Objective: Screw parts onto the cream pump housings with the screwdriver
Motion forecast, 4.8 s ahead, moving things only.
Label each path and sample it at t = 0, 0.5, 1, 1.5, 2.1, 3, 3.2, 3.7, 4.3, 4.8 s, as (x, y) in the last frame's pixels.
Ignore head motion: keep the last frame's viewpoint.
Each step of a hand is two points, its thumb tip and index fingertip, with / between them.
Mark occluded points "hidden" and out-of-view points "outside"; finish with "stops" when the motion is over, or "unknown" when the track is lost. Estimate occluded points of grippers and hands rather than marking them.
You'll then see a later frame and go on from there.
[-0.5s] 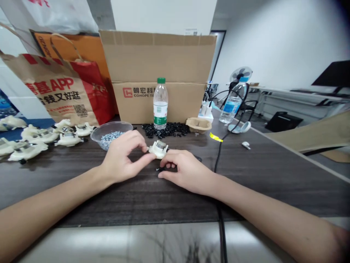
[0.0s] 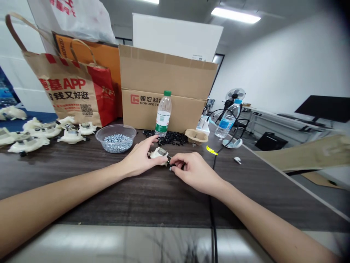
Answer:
cream pump housing: (159, 155) (157, 156) (153, 155) (153, 159) (150, 162) (154, 155) (154, 154) (155, 157) stops
small black clip with screw: (172, 168) (172, 162) (174, 161) (171, 164) (171, 164) (168, 169) (170, 165) (170, 165) (172, 162) (168, 162)
left hand: (165, 161)/(159, 136) (165, 166)/(161, 151) (163, 166)/(153, 150) (164, 165)/(153, 153) (160, 170)/(151, 154) (161, 163)/(156, 148) (162, 166)/(154, 146) (163, 171)/(155, 147) (164, 168)/(156, 149) (163, 166)/(155, 151)
right hand: (175, 168)/(169, 169) (176, 163)/(171, 162) (177, 160)/(173, 159) (176, 163)/(170, 162) (174, 164)/(170, 164) (168, 170)/(171, 167) (171, 166)/(171, 164) (171, 166)/(172, 162) (173, 161)/(171, 160) (168, 167)/(170, 162)

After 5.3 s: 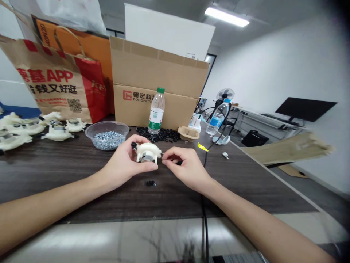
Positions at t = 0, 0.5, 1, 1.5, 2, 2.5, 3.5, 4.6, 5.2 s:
cream pump housing: (148, 153) (144, 152) (143, 154) (142, 153) (141, 155) (145, 163) (147, 168) (146, 173) (145, 173)
small black clip with screw: (151, 183) (150, 188) (157, 172) (160, 164) (160, 163) (159, 164) (157, 167) (154, 171) (153, 172)
left hand: (159, 167)/(148, 145) (154, 162)/(145, 145) (154, 164)/(149, 150) (153, 163)/(149, 149) (149, 166)/(149, 155) (155, 175)/(156, 163) (155, 176)/(152, 167) (150, 178)/(153, 172) (152, 177)/(150, 177)
right hand: (165, 161)/(163, 162) (155, 190)/(149, 188) (162, 174)/(155, 174) (158, 167)/(158, 167) (161, 165)/(158, 163) (160, 166)/(158, 162) (159, 170)/(157, 166) (160, 172)/(156, 172) (160, 172)/(156, 171)

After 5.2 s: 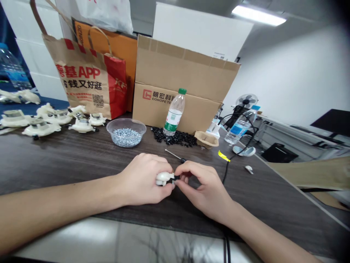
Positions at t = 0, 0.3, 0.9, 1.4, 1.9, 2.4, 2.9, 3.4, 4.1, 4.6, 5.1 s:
cream pump housing: (164, 178) (163, 176) (164, 175) (164, 176) (164, 177) (164, 177) (164, 180) (163, 177) (162, 170) (153, 154) (151, 152)
small black clip with screw: (175, 179) (175, 176) (174, 175) (175, 176) (174, 177) (175, 177) (177, 173) (176, 173) (172, 159) (159, 144) (156, 141)
black-handled screwdriver: (183, 160) (183, 160) (183, 160) (183, 160) (183, 160) (183, 160) (183, 160) (183, 160) (186, 162) (188, 154) (184, 159)
left hand: (171, 183)/(168, 183) (171, 181)/(168, 181) (170, 180)/(172, 177) (171, 181)/(170, 179) (173, 185)/(170, 180) (174, 186)/(171, 181) (178, 171)/(181, 177) (177, 173)/(175, 176) (174, 160)/(173, 165) (160, 140)/(161, 144) (158, 139)/(158, 142)
right hand: (179, 180)/(176, 178) (180, 180)/(175, 174) (180, 179)/(174, 174) (180, 178)/(176, 175) (180, 178)/(176, 177) (180, 179)/(176, 177) (181, 177)/(183, 178) (181, 178)/(182, 179) (190, 165)/(193, 161) (194, 157)/(193, 156) (188, 163)/(184, 164)

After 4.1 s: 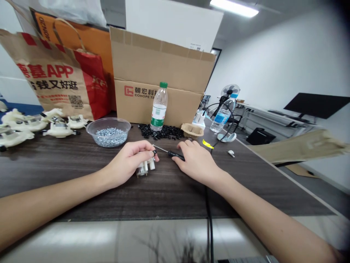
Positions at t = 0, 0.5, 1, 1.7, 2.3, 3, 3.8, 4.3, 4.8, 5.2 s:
cream pump housing: (145, 164) (136, 150) (134, 148) (135, 148) (136, 151) (138, 148) stops
small black clip with screw: (154, 152) (141, 139) stops
black-handled screwdriver: (172, 153) (173, 145) (168, 151) (167, 151) (165, 155) stops
left hand: (156, 152)/(157, 157) (141, 135)/(144, 139) (139, 134)/(140, 137) (140, 135)/(141, 138) (146, 140)/(144, 142) (150, 162)/(147, 142) (148, 159)/(147, 140) stops
right hand: (176, 156)/(178, 152) (178, 148)/(177, 147) (171, 154)/(168, 155) (170, 155)/(167, 156) (167, 159)/(166, 158) (168, 162)/(168, 161) (170, 161)/(169, 157) (168, 159)/(167, 156) (169, 158)/(169, 156) (164, 160)/(168, 162)

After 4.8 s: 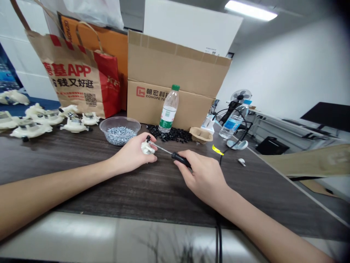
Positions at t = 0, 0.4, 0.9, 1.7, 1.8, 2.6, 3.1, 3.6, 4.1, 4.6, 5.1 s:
right hand: (179, 162)/(178, 159) (174, 163)/(177, 165) (177, 159)/(177, 168) (174, 166)/(176, 163) (177, 167)/(177, 162) (177, 163)/(178, 162) (173, 165)/(176, 166) (176, 164)/(174, 163) (180, 161)/(175, 155) (177, 161)/(172, 157) (180, 160)/(178, 153)

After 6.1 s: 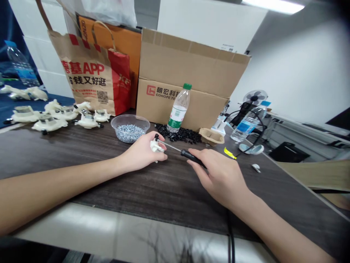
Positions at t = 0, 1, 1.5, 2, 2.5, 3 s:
right hand: (192, 161)/(189, 153) (190, 164)/(188, 156) (186, 165)/(182, 161) (191, 165)/(188, 161) (186, 164)/(182, 164) (184, 166)/(183, 161)

